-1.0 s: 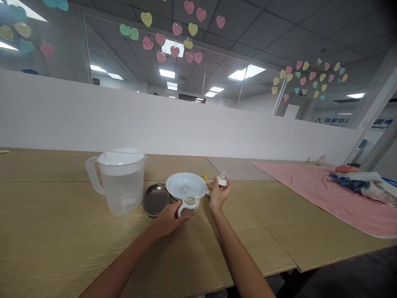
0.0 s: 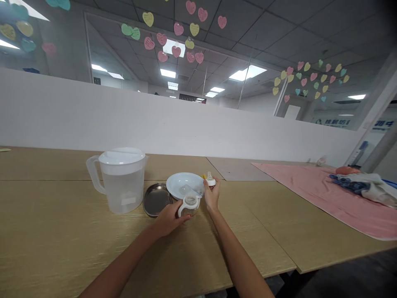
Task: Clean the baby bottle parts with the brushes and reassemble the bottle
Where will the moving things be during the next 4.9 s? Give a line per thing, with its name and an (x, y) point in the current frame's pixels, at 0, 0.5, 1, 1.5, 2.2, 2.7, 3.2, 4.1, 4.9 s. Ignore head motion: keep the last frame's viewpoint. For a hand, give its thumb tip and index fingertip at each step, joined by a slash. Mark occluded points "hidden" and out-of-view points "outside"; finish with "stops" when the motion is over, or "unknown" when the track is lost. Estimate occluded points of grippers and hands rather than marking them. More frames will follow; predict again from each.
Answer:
white bottle collar ring: (211, 181) (208, 181) (207, 183) (205, 183) (203, 184) (204, 183) (205, 185) (203, 187) (200, 189)
clear straw with disc and weighted ball: (200, 190) (196, 190) (186, 189) stops
left hand: (192, 215)/(189, 209) (192, 215)/(189, 208) (192, 215)/(189, 208) (192, 215)/(188, 208) (191, 215)/(188, 208) (192, 215)/(188, 209) (191, 215)/(188, 209) (191, 215)/(188, 209) (180, 202)/(178, 206)
right hand: (206, 180)/(212, 177) (204, 180)/(208, 177) (207, 180)/(206, 181) (204, 180)/(203, 182) (197, 185)/(201, 181) (199, 185)/(202, 180) (200, 185)/(205, 184) (200, 186)/(202, 183) (197, 186)/(201, 184)

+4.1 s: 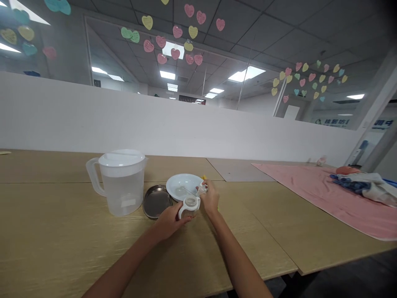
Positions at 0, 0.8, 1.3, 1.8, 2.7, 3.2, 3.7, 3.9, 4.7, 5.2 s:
translucent lidded water pitcher: (123, 182) (123, 182) (123, 178) (134, 176) (159, 179) (142, 179) (123, 180) stops
yellow sponge brush with green handle: (205, 178) (205, 178) (205, 178) (205, 178) (205, 178) (205, 178) (205, 178) (205, 178) (215, 178) (198, 178)
white bottle collar ring: (203, 189) (200, 191) (191, 191) (191, 191) (191, 191) (191, 191) (191, 191) (191, 191) hidden hidden
left hand: (191, 217)/(188, 210) (180, 203)/(177, 208) (138, 182)/(104, 184) (148, 185)/(119, 177) (160, 197)/(138, 183) unknown
right hand: (200, 187)/(202, 184) (197, 188)/(201, 185) (200, 188)/(197, 189) (201, 189)/(198, 191) (200, 189)/(198, 192) (200, 189)/(198, 192) (212, 190)/(209, 184) (210, 197)/(209, 193) (210, 186)/(207, 187) (195, 189)/(197, 199)

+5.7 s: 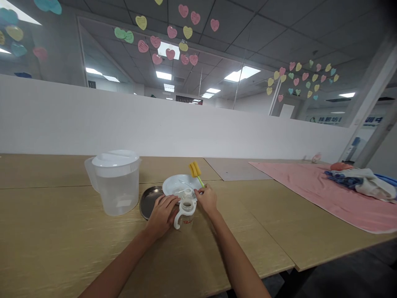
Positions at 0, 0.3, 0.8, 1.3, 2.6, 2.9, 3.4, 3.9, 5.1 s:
yellow sponge brush with green handle: (198, 177) (204, 176) (193, 177) (193, 177) (190, 173) (183, 175) (188, 172) (179, 181) (186, 187)
clear straw with disc and weighted ball: hidden hidden hidden hidden (177, 187) (174, 190) (157, 185) stops
left hand: (176, 209)/(181, 200) (175, 211)/(181, 200) (175, 211)/(181, 200) (174, 211)/(181, 200) (168, 198)/(169, 185) (168, 197)/(171, 192) (155, 189)/(158, 189) (156, 189)/(158, 189) (156, 190)/(154, 188)
right hand: (196, 190)/(197, 194) (197, 188)/(199, 186) (191, 194)/(190, 194) (193, 192)/(192, 193) (186, 185)/(181, 183) (180, 188)/(176, 186) (193, 188)/(187, 189) (193, 191)/(190, 188) (204, 186)/(198, 184)

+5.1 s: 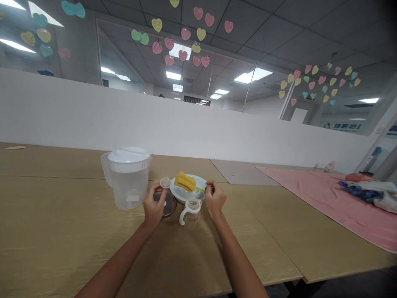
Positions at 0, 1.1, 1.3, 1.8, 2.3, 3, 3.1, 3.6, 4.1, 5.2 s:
yellow sponge brush with green handle: (194, 187) (188, 196) (196, 188) (203, 182) (210, 173) (192, 182) (190, 183) (189, 185) (188, 185) (187, 188)
clear straw with disc and weighted ball: (165, 185) (165, 184) (167, 187) (162, 193) (157, 192) hidden hidden hidden hidden hidden
left hand: (165, 188)/(163, 186) (165, 187)/(162, 186) (165, 190)/(166, 192) (160, 198)/(164, 196) (162, 200)/(161, 196) (167, 198)/(169, 193) (167, 198)/(169, 194) (168, 199)/(171, 195) stops

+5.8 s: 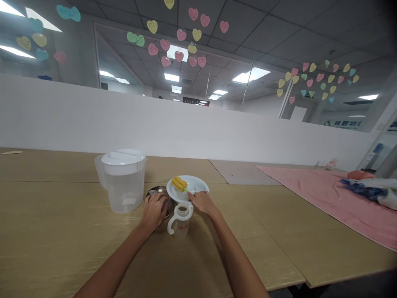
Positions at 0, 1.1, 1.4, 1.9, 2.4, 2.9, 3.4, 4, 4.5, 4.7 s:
yellow sponge brush with green handle: (185, 190) (199, 182) (207, 178) (195, 180) (189, 182) (187, 183) (185, 184) (184, 184) stops
clear silicone nipple: hidden (188, 189) (192, 178) (178, 190) (175, 192) (173, 193) (165, 184) (166, 186) stops
left hand: (166, 202)/(169, 201) (165, 200)/(168, 198) (161, 194)/(166, 191) (174, 205)/(182, 195) (173, 200)/(178, 192) (169, 195)/(173, 189) (161, 188)/(162, 184) stops
right hand: (188, 192)/(191, 203) (200, 180)/(191, 190) (208, 176)/(193, 183) (197, 180)/(182, 191) (191, 184)/(176, 192) (189, 185)/(177, 195) (189, 189)/(194, 195) (192, 189)/(194, 195) (192, 190)/(195, 198) (190, 191)/(194, 199)

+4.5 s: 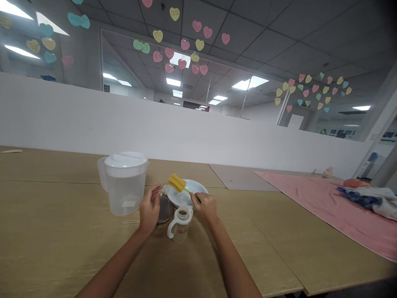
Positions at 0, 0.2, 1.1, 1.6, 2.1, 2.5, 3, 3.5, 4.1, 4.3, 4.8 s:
yellow sponge brush with green handle: (184, 189) (183, 190) (182, 188) (183, 187) (194, 182) (196, 180) (194, 182) stops
clear silicone nipple: (164, 190) (164, 189) (163, 187) (162, 193) (161, 199) (160, 196) hidden hidden hidden hidden hidden
left hand: (160, 192)/(160, 186) (161, 193)/(161, 188) (161, 191)/(157, 188) (160, 192)/(160, 188) (158, 203)/(164, 198) (159, 204)/(164, 201) (166, 205)/(164, 209) (166, 206)/(164, 209) (163, 207)/(164, 203) (163, 207)/(164, 201) (167, 209)/(167, 197)
right hand: (192, 193)/(195, 202) (190, 194)/(193, 203) (190, 194)/(191, 199) (191, 193)/(193, 200) (201, 190)/(200, 195) (204, 193)/(202, 190) stops

